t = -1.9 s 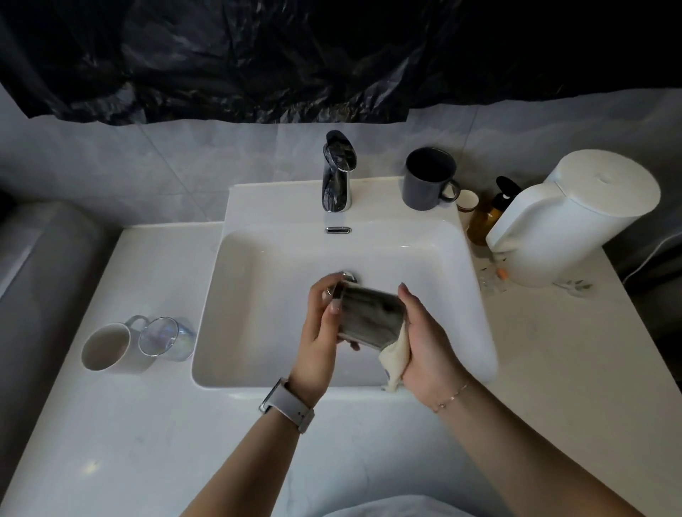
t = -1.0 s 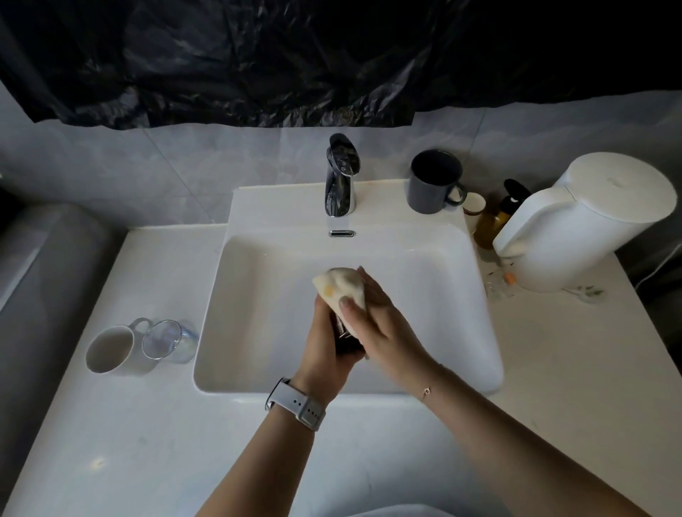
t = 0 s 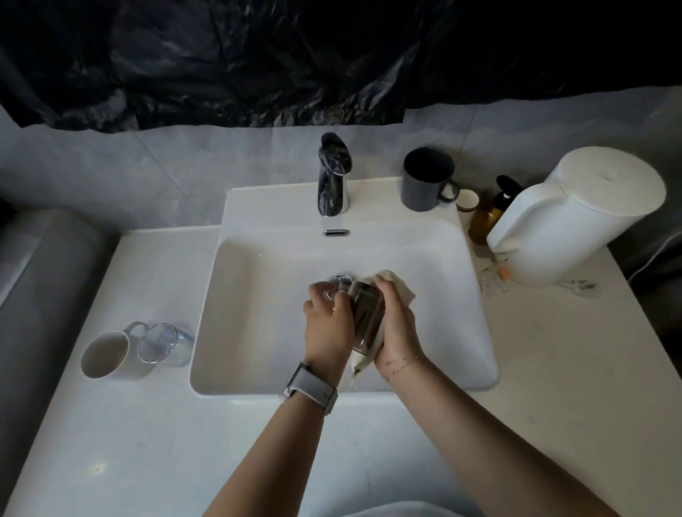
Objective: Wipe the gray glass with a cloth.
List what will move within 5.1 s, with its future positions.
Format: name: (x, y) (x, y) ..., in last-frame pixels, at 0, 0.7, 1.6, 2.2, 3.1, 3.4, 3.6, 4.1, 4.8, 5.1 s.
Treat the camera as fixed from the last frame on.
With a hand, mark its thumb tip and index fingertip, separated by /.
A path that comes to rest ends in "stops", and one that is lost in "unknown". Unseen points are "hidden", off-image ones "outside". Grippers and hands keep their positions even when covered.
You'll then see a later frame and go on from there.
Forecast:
gray glass: (364, 317) (351, 322) (349, 331) (346, 324) (353, 331) (362, 321) (365, 318) (367, 311) (356, 313) (342, 309)
cream spotted cloth: (390, 290) (371, 307) (347, 300) (346, 286) (376, 320) (384, 288) (394, 281) (408, 284) (392, 268) (364, 307)
left hand: (338, 292)/(341, 288) (333, 300)/(361, 301) (335, 300)/(352, 309) (340, 298)/(353, 307) (333, 322)/(362, 325) (359, 326)/(381, 326) (352, 325)/(379, 319) (364, 275)/(372, 286) (354, 288)/(375, 304) (344, 281)/(366, 293)
right hand: (372, 280)/(358, 287) (369, 297)/(356, 279) (349, 298)/(353, 306) (361, 278)/(357, 292) (355, 286)/(350, 298) (355, 301)/(354, 283) (390, 271)/(365, 289) (394, 258)/(365, 281) (394, 262)/(398, 239) (381, 318)/(371, 306)

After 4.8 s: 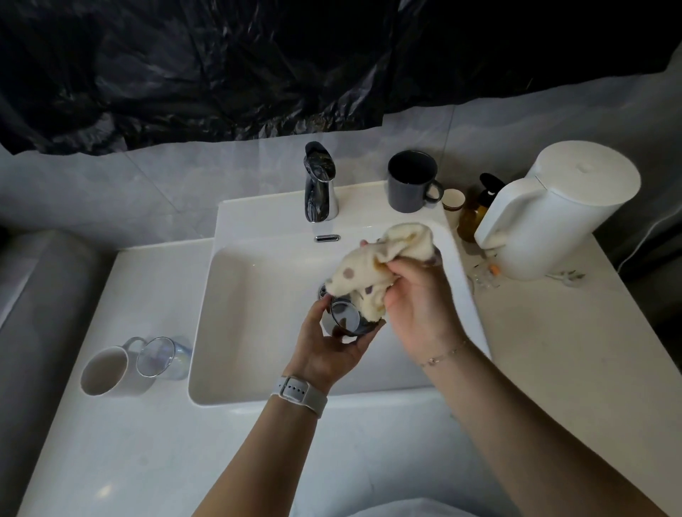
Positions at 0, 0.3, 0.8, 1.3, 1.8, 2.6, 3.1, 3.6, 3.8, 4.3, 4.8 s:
gray glass: (347, 314) (334, 311) (355, 333) (363, 339) (357, 318) (360, 335) (337, 325) (347, 321) (359, 326) (336, 311) (315, 321)
cream spotted cloth: (377, 269) (355, 308) (367, 310) (380, 312) (396, 314) (379, 306) (356, 331) (369, 321) (381, 298) (353, 325) (324, 302)
left hand: (344, 291)/(366, 305) (333, 284)/(357, 295) (343, 308)/(366, 318) (350, 314)/(367, 330) (347, 302)/(365, 310) (365, 333)/(348, 318) (310, 309)/(329, 313) (323, 295)/(349, 297) (355, 319)/(350, 304) (308, 285)/(341, 293) (290, 283)/(329, 288)
right hand: (378, 262)/(383, 240) (372, 318)/(360, 307) (374, 344)/(351, 332) (389, 349)/(367, 359) (395, 323)/(394, 320) (361, 304)/(365, 296) (353, 344)/(364, 334) (359, 329)/(371, 321) (365, 299)/(366, 293) (343, 336)/(355, 328) (322, 309)/(316, 285)

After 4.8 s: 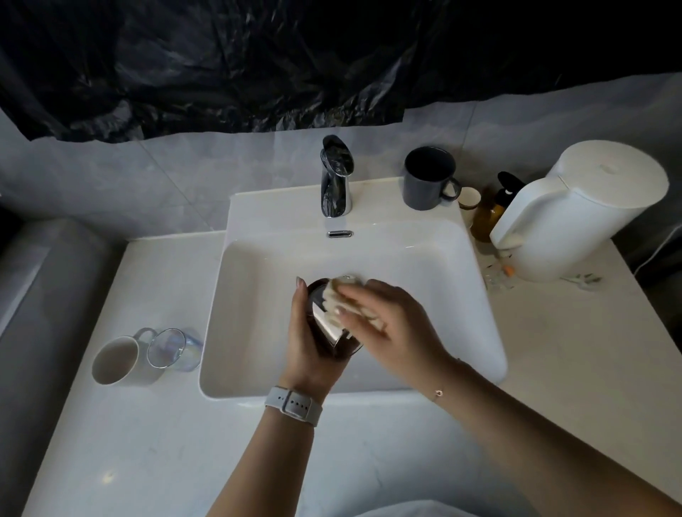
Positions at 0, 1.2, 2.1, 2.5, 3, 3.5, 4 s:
gray glass: (330, 318) (348, 320) (354, 296) (337, 310) (125, 377) (134, 403) (127, 401)
cream spotted cloth: (343, 298) (403, 363) (349, 318) (374, 318) (281, 341) (234, 343) (266, 336)
left hand: (306, 278)/(345, 284) (314, 299)/(336, 281) (325, 281)/(368, 292) (310, 281)/(365, 297) (159, 359)/(151, 357) (180, 394)/(140, 396) (167, 397)/(116, 389)
right hand: (341, 306)/(335, 281) (361, 302)/(379, 323) (355, 319)/(351, 317) (372, 314)/(367, 314) (290, 302)/(279, 313) (241, 314)/(232, 323) (275, 309)/(263, 312)

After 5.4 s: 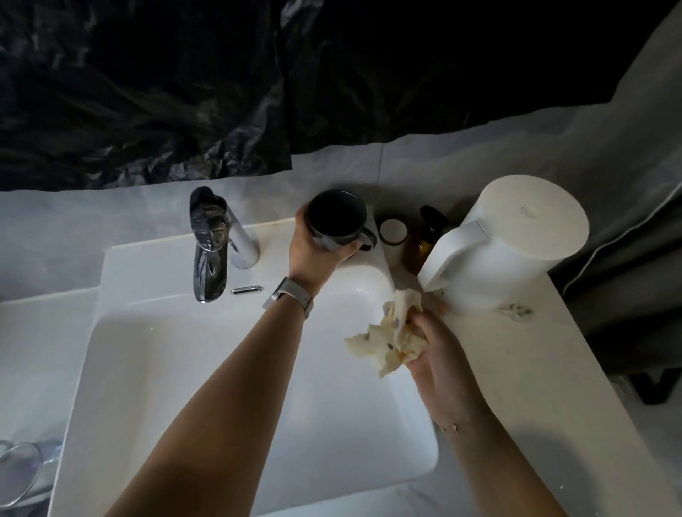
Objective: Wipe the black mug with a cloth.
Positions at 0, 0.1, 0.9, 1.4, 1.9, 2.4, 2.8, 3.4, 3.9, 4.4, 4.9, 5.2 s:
cream spotted cloth: (390, 336) (391, 348) (304, 476) (282, 459) (225, 474) (307, 421) (242, 429) (249, 437) (255, 444) (327, 376) (292, 420) (309, 463)
black mug: (337, 222) (327, 232) (258, 430) (229, 420) (228, 435) (240, 450) (239, 432) (258, 447) (236, 406) (234, 412) (249, 423) (264, 413)
left hand: (359, 245)/(319, 206) (354, 254)/(311, 217) (275, 498)/(229, 400) (153, 428)/(222, 397) (182, 429)/(201, 423) (178, 441)/(234, 420) (195, 422)/(242, 422) (218, 417)/(258, 416) (195, 376)/(243, 380) (207, 418)/(237, 395) (199, 394)/(241, 396) (212, 391)/(263, 382)
right hand: (408, 314)/(392, 308) (408, 324)/(390, 319) (288, 427)/(277, 407) (273, 410)/(274, 416) (222, 495)/(202, 490) (304, 385)/(299, 355) (247, 443)/(282, 396) (265, 437)/(241, 440) (269, 460)/(237, 417) (338, 355)/(325, 323) (279, 424)/(282, 387) (294, 420)/(297, 446)

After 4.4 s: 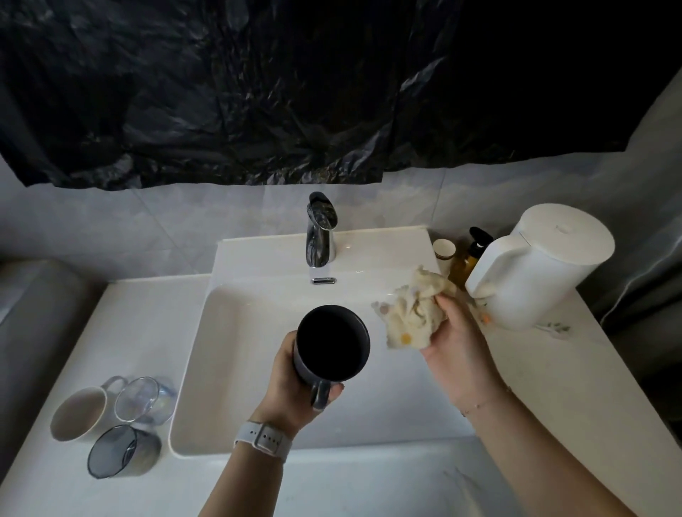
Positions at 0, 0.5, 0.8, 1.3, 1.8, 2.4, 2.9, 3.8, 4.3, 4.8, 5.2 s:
cream spotted cloth: (415, 310) (376, 356) (389, 389) (387, 365) (392, 369) (407, 366) (409, 360) (406, 354) (381, 338) (373, 330) (373, 346)
black mug: (331, 348) (344, 354) (351, 355) (351, 362) (357, 371) (368, 375) (370, 360) (381, 366) (361, 362) (357, 357) (360, 374)
left hand: (324, 336)/(331, 339) (316, 322)/(343, 330) (324, 323)/(351, 332) (321, 324)/(350, 334) (330, 336)/(351, 340) (344, 332)/(360, 348) (349, 361)/(346, 326) (360, 362)/(345, 391) (342, 368)/(337, 398) (344, 369)/(336, 397) (347, 383)/(331, 411)
right hand: (425, 294)/(415, 274) (367, 358)/(370, 331) (377, 358)/(381, 374) (374, 369)/(377, 379) (372, 368)/(375, 387) (381, 373)/(380, 388) (400, 380)/(406, 396) (411, 370)/(406, 362) (377, 344)/(407, 319) (378, 361)/(372, 346) (387, 366)/(379, 365)

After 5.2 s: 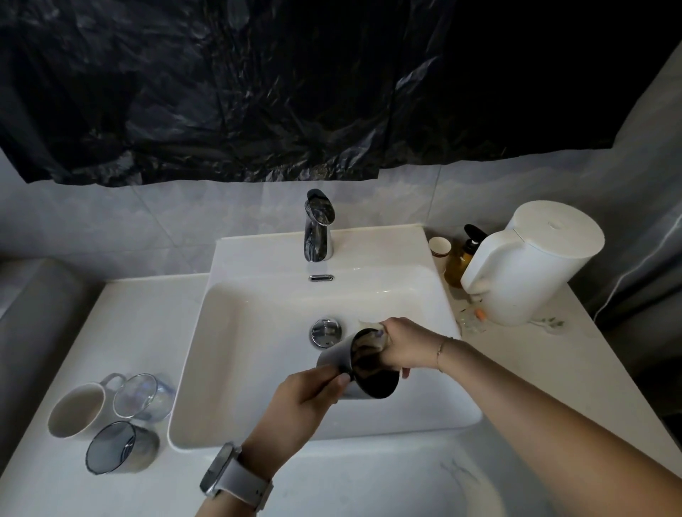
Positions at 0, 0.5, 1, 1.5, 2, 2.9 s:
cream spotted cloth: (371, 339) (365, 334) (357, 338) (356, 360) (373, 354) (363, 364)
black mug: (358, 366) (357, 356) (340, 332) (377, 388) (357, 347) (344, 361)
left hand: (346, 373)/(330, 400) (326, 360)/(326, 388) (321, 337)/(310, 361) (351, 378)/(332, 399) (344, 359)/(335, 388) (333, 376)/(328, 405)
right hand: (384, 359)/(377, 358) (371, 337)/(383, 350) (359, 347)/(350, 346) (374, 350)/(367, 350) (349, 366)/(349, 362) (359, 375)/(355, 378)

